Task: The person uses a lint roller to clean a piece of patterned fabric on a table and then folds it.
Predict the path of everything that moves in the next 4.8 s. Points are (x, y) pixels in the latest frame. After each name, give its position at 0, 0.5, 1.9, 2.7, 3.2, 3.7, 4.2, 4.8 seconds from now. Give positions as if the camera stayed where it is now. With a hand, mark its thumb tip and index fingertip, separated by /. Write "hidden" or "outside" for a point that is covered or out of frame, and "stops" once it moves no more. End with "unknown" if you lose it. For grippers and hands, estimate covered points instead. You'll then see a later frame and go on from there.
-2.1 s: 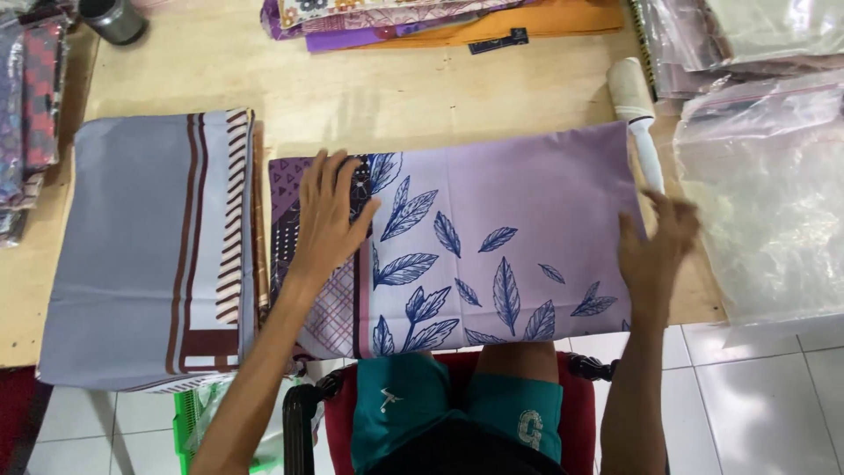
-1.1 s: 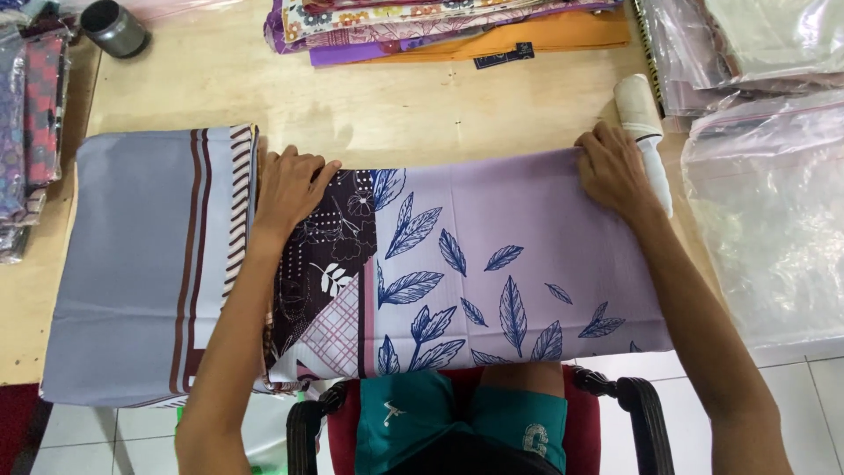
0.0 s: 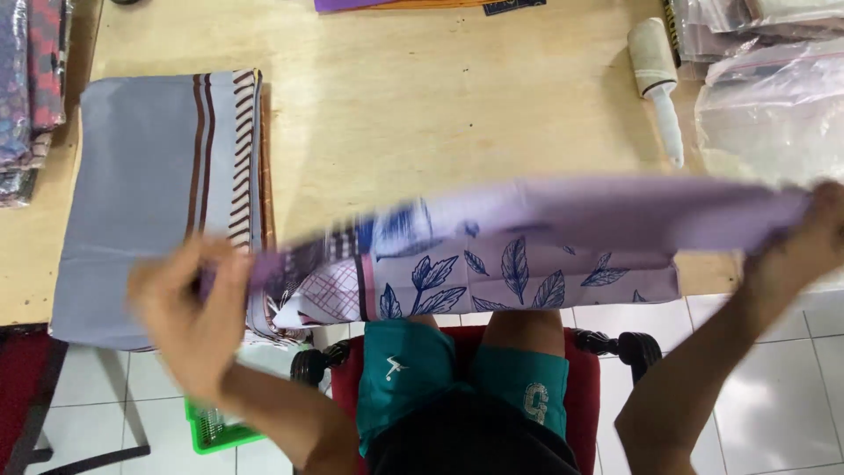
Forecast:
purple leaf-patterned fabric: (488, 240) (488, 332) (456, 222) stops
white lint roller: (658, 84) (658, 84) (658, 84) (658, 84) (652, 85) (571, 157) (469, 197) (606, 170)
left hand: (242, 251)/(249, 272) (257, 276)/(249, 294) (406, 226)/(381, 177) (387, 212)/(360, 154) (398, 217)/(369, 159) (414, 202)/(388, 150) (413, 193)/(396, 146) (416, 194)/(394, 144)

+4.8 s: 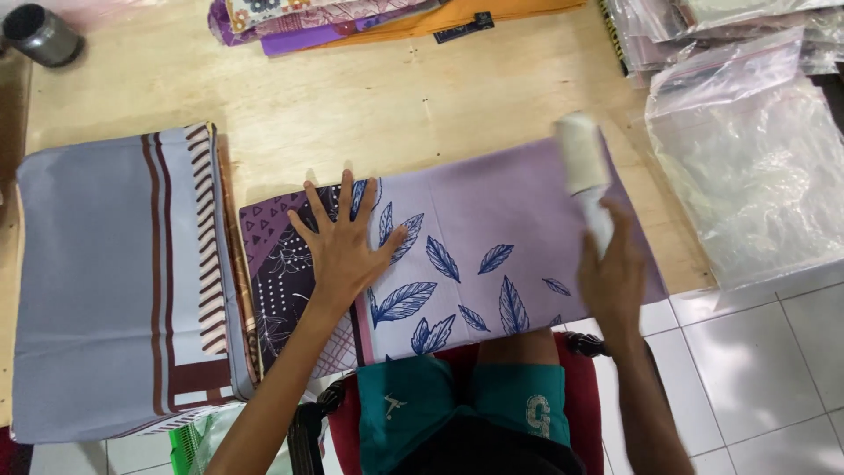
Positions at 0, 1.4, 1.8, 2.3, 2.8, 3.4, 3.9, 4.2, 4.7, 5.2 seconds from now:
white lint roller: (589, 187) (552, 313) (576, 317) (613, 301) (651, 282) (682, 293) (686, 307) (545, 320) (653, 283) (573, 295)
left hand: (403, 229)/(374, 181) (462, 295)/(436, 229) (461, 294)/(436, 229) (460, 294)/(435, 229) (459, 295)/(436, 232) (460, 294)/(437, 233) (460, 295)/(435, 230) (464, 303)/(439, 232) (470, 321)/(437, 231) (469, 321)/(436, 232)
right hand: (586, 242)/(598, 210) (563, 372)/(570, 338) (581, 375)/(591, 342) (605, 358)/(614, 326) (626, 330)/(641, 302) (652, 339)/(669, 314) (669, 358)/(686, 332) (554, 378)/(557, 352) (633, 329)/(648, 312) (576, 348)/(583, 322)

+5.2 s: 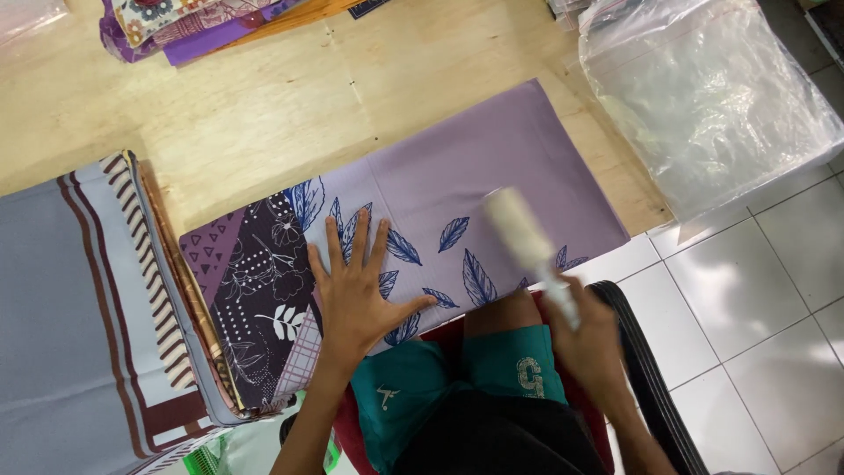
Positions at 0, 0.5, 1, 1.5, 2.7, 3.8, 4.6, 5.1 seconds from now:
white lint roller: (533, 255) (451, 319) (634, 233) (622, 268) (493, 184) (548, 124) (532, 134) (434, 231)
left hand: (437, 301)/(385, 218) (400, 265)/(385, 218) (398, 265)/(385, 219) (412, 271)/(390, 224) (381, 195)/(378, 155) (379, 196)/(374, 156) (367, 188)/(365, 150) (395, 212)/(383, 167)
right hand: (549, 305)/(553, 278) (480, 368)/(481, 331) (622, 284)/(637, 260) (614, 313)/(627, 292) (502, 228)/(509, 207) (549, 167)/(556, 148) (536, 177)/(542, 154) (461, 275)/(462, 250)

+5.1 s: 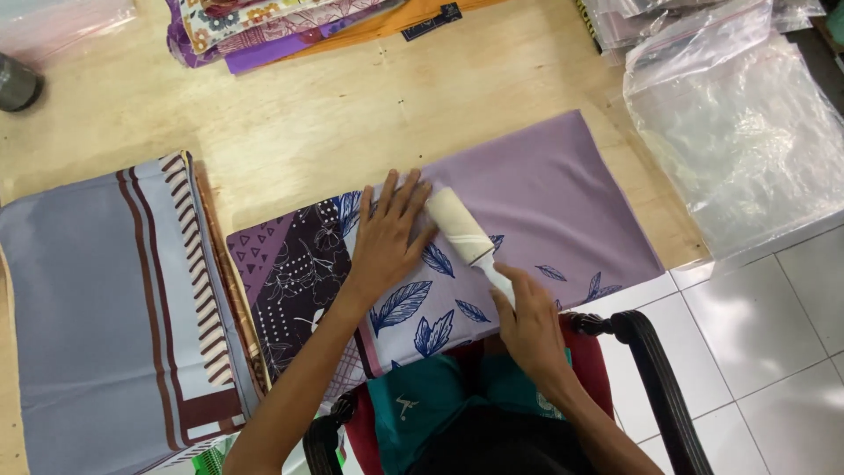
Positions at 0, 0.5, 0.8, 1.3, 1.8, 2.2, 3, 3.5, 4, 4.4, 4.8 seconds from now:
white lint roller: (475, 247) (613, 213) (502, 315) (667, 281) (494, 249) (418, 263) (430, 269) (345, 342) (295, 213) (327, 298) (302, 240)
left hand: (440, 226)/(431, 182) (440, 224)/(429, 173) (443, 277)/(418, 224) (431, 287)/(404, 235) (330, 250)/(296, 214) (331, 247)/(296, 210) (307, 257)/(263, 223) (362, 394)/(339, 374) (354, 392)/(333, 380) (363, 388)/(336, 379) (362, 385)/(336, 376)
right hand: (498, 291)/(501, 268) (608, 261)/(621, 235) (526, 365)/(529, 338) (656, 324)/(671, 305) (509, 290)/(511, 267) (450, 270)/(441, 254) (467, 279)/(452, 258) (386, 331)/(371, 323) (330, 217)/(319, 204) (361, 292)/(345, 269) (337, 243)/(318, 229)

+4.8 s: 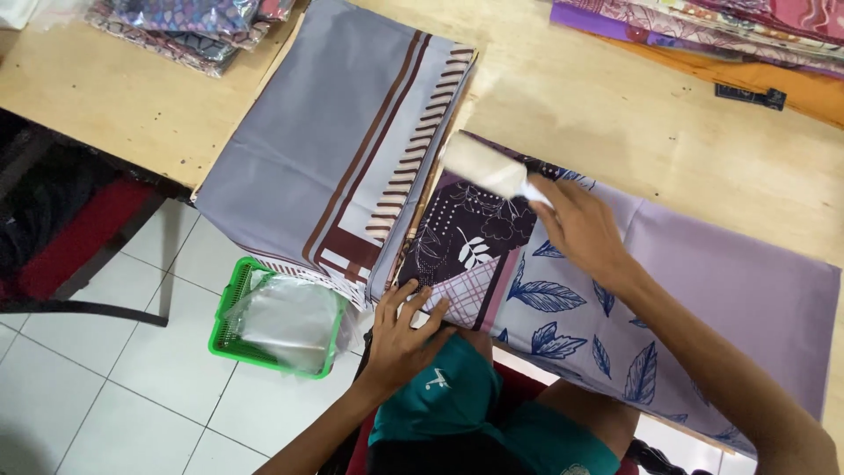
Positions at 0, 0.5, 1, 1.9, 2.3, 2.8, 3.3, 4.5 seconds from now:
white lint roller: (508, 179) (506, 179) (510, 227) (518, 307) (525, 328) (581, 267) (590, 311) (572, 353)
left hand: (453, 327)/(447, 302) (455, 327)/(447, 302) (442, 276)/(440, 244) (494, 206)/(517, 169) (486, 330)/(481, 243) (484, 345)/(480, 243) (508, 349)/(522, 251) (501, 357)/(528, 251)
right hand: (534, 203)/(528, 181) (535, 196)/(529, 183) (548, 252)/(534, 227) (558, 336)/(554, 324) (568, 350)/(562, 339) (612, 299)/(602, 277) (620, 344)/(616, 323) (609, 388)/(603, 355)

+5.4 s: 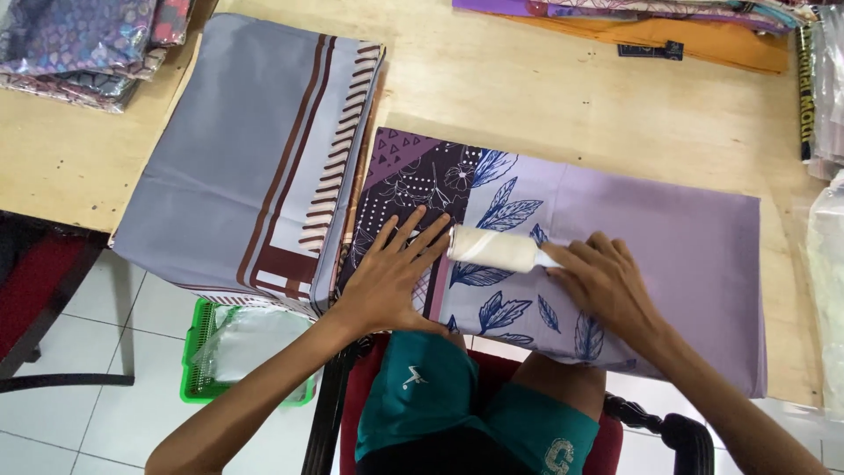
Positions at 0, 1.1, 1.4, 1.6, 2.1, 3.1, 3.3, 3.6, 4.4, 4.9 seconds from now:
white lint roller: (518, 253) (598, 263) (637, 266) (621, 296) (461, 322) (625, 364) (622, 363) (520, 335) (675, 378) (471, 270)
left hand: (455, 347)/(456, 235) (456, 342)/(460, 236) (453, 341)/(460, 235) (460, 295)/(463, 223) (447, 255)/(458, 216) (448, 255)/(461, 219) (449, 253)/(463, 218) (448, 254)/(461, 218) (448, 256)/(456, 213) (461, 188)/(476, 150)
right hand: (550, 272)/(548, 254) (610, 300)/(623, 288) (646, 313)/(659, 304) (604, 352)/(616, 333) (459, 368)/(454, 369) (621, 398)/(593, 400) (614, 401)/(581, 397) (519, 385)/(506, 383) (646, 413)/(625, 404) (470, 319)/(485, 296)

